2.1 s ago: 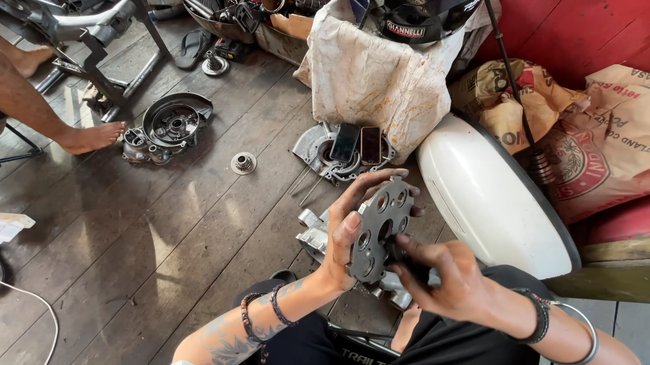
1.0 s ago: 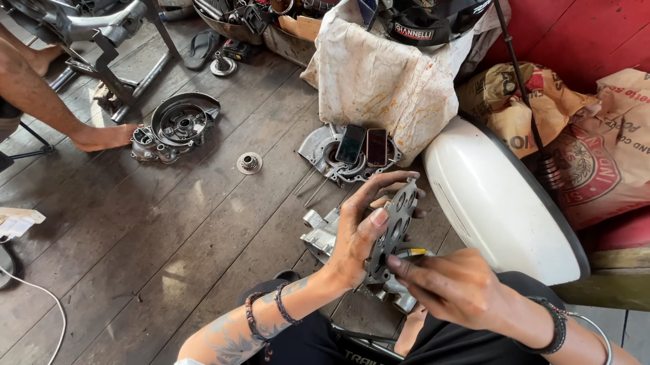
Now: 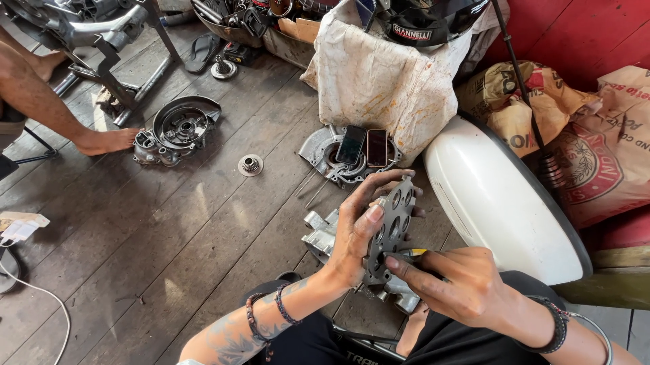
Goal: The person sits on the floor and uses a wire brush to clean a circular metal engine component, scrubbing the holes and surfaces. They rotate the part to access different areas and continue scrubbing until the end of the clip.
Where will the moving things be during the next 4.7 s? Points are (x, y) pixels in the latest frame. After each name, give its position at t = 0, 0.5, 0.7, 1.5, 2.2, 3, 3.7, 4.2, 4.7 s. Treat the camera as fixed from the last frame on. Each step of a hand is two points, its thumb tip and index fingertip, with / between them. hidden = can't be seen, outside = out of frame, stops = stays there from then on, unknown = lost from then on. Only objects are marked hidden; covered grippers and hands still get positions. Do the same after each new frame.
round perforated metal plate with hub: (391, 230) (388, 231) (389, 228) (400, 214) (409, 217) (395, 220) (373, 229) (371, 227) (364, 234)
long flat dark metal tool: (427, 271) (424, 261) (426, 271) (446, 255) (474, 214) (478, 207) (430, 204) (416, 235) (406, 244)
left hand: (381, 215)/(409, 173) (377, 217)/(405, 173) (378, 217)/(406, 171) (392, 197)/(390, 156) (386, 203)/(382, 186) (371, 191)/(370, 184) (353, 215)/(365, 212) (346, 223)/(356, 209) (344, 227)/(355, 214)
right hand: (412, 285)/(392, 262) (422, 274)/(425, 242) (417, 276)/(409, 257) (397, 268)/(419, 219) (447, 204)/(442, 198) (433, 192)/(444, 209) (390, 235)/(406, 208) (409, 233)/(410, 203) (398, 238)/(392, 214)

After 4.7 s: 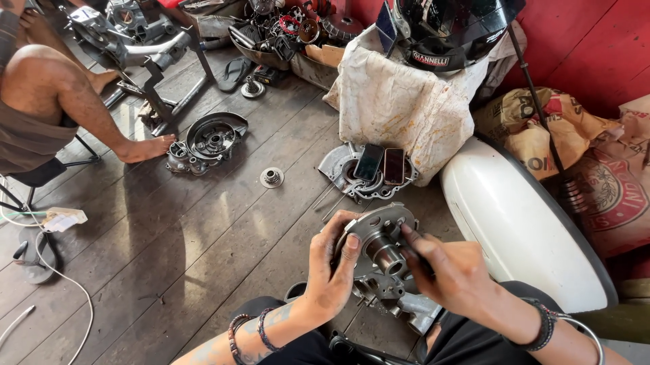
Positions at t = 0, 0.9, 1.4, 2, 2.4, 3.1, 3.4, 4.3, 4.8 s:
round perforated metal plate with hub: (378, 243) (380, 245) (381, 247) (385, 242) (387, 245) (394, 258) (394, 257) (380, 245) (398, 276)
long flat dark metal tool: (418, 259) (463, 255) (467, 255) (466, 250) (468, 253) (465, 267) (465, 268) (468, 253) (469, 238)
left hand: (359, 235)/(370, 226) (376, 240)/(383, 229) (376, 239)/(385, 228) (386, 242)/(394, 225) (389, 247)/(397, 228) (396, 255)/(403, 245) (392, 252)/(400, 248) (369, 237)/(381, 232) (407, 263)/(406, 263)
right hand: (411, 253)/(406, 229) (432, 241)/(432, 233) (438, 243)/(438, 228) (435, 243)/(446, 238) (441, 248)/(449, 238) (435, 260)/(445, 250) (437, 263)/(446, 252) (439, 245)/(449, 236) (442, 260)/(443, 217)

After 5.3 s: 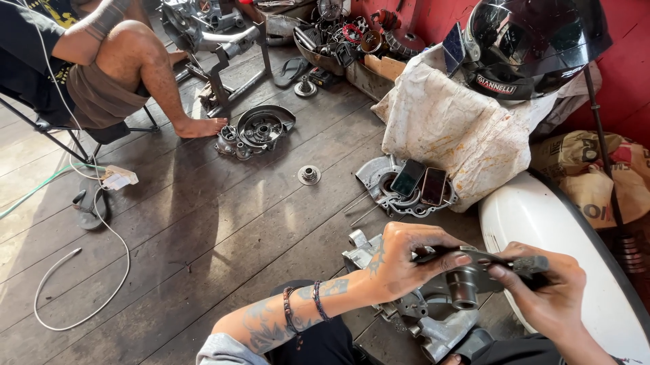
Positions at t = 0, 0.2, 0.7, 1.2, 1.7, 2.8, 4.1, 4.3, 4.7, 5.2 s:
round perforated metal plate with hub: (460, 272) (484, 262) (484, 255) (462, 268) (482, 257) (607, 244) (501, 237) (468, 239) (445, 249) (454, 262)
long flat dark metal tool: (528, 271) (552, 261) (547, 253) (522, 264) (550, 257) outside (564, 246) (527, 253) (494, 258) (509, 252)
left hand: (466, 264)/(465, 250) (463, 266)/(467, 245) (459, 265)/(451, 248) (461, 259)/(460, 245) (451, 228)/(451, 223) (452, 227)/(445, 198) (465, 235)/(464, 214) (452, 215)/(447, 211) (451, 221)/(433, 222) (463, 237)/(432, 252)
right hand: (490, 275)/(493, 266) (522, 261)/(524, 247) (525, 245)/(522, 232) (493, 264)/(491, 255) (521, 247)/(520, 242) outside (544, 230)/(542, 225) (496, 248)/(500, 242) (469, 255)/(473, 257) (478, 248)/(475, 244)

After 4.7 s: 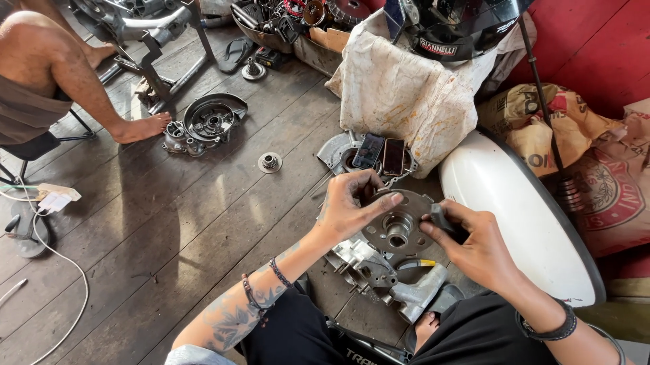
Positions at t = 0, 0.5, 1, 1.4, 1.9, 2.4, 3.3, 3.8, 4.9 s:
round perforated metal plate with hub: (399, 223) (408, 234) (407, 224) (407, 209) (402, 221) (418, 242) (398, 215) (406, 215) (408, 209)
long flat dark metal tool: (445, 224) (458, 215) (453, 204) (460, 206) (455, 210) (459, 215) (453, 207) (457, 206) (440, 193)
left hand: (399, 194)/(384, 198) (412, 209)/(385, 228) (403, 212)/(390, 213) (393, 194)/(391, 193) (401, 197)/(399, 192) (420, 236)/(409, 222) (385, 185)/(380, 207) (408, 202)/(394, 205) (402, 199)/(403, 190)
right hand: (422, 225)/(427, 226) (430, 216)/(427, 213) (433, 209)/(429, 190) (435, 205)/(437, 196) (429, 223)/(430, 198) (433, 219)/(434, 216) (418, 222)/(425, 207) (422, 224)/(449, 228) (420, 201)/(423, 198)

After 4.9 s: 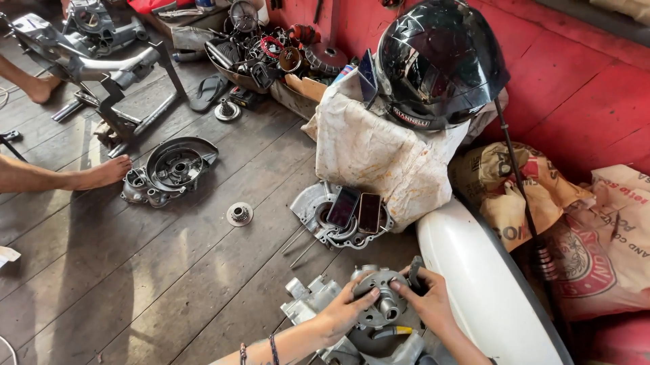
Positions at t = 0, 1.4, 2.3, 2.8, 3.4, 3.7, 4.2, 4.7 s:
round perforated metal plate with hub: (382, 297) outside outside outside outside outside outside outside
long flat dark metal tool: (415, 277) outside outside outside outside outside outside outside
left hand: (375, 292)/(376, 273) outside outside outside outside outside outside outside
right hand: (394, 286)/(397, 281) outside outside outside outside outside outside outside

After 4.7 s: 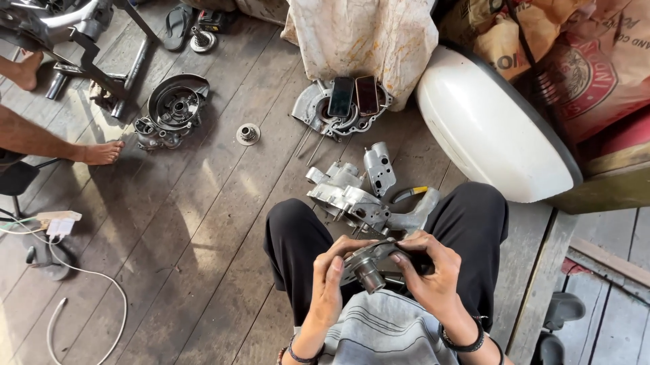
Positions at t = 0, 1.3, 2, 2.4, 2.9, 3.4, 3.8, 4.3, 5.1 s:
round perforated metal plate with hub: (364, 262) (345, 262) (393, 257) (393, 262) (352, 272) (349, 275) (369, 270) (369, 229) (340, 231)
long flat dark metal tool: (416, 260) (409, 260) (433, 258) (438, 260) (416, 254) (406, 258) (418, 259) (439, 244) (385, 270)
left hand: (341, 257)/(375, 246) (323, 258)/(355, 251) (381, 249)/(401, 241) (381, 254)/(401, 247) (330, 265)/(367, 254) (327, 267)/(363, 256) (351, 257)/(377, 247) (326, 221)/(362, 213) (311, 233)/(336, 210)
right hand: (392, 258)/(400, 248) (388, 259)/(394, 254) (409, 262)/(420, 255) (406, 264)/(417, 255) (393, 262)/(400, 253) (376, 268)/(383, 259) (386, 267)/(390, 255) (435, 248)/(440, 238) (361, 271)/(355, 264)

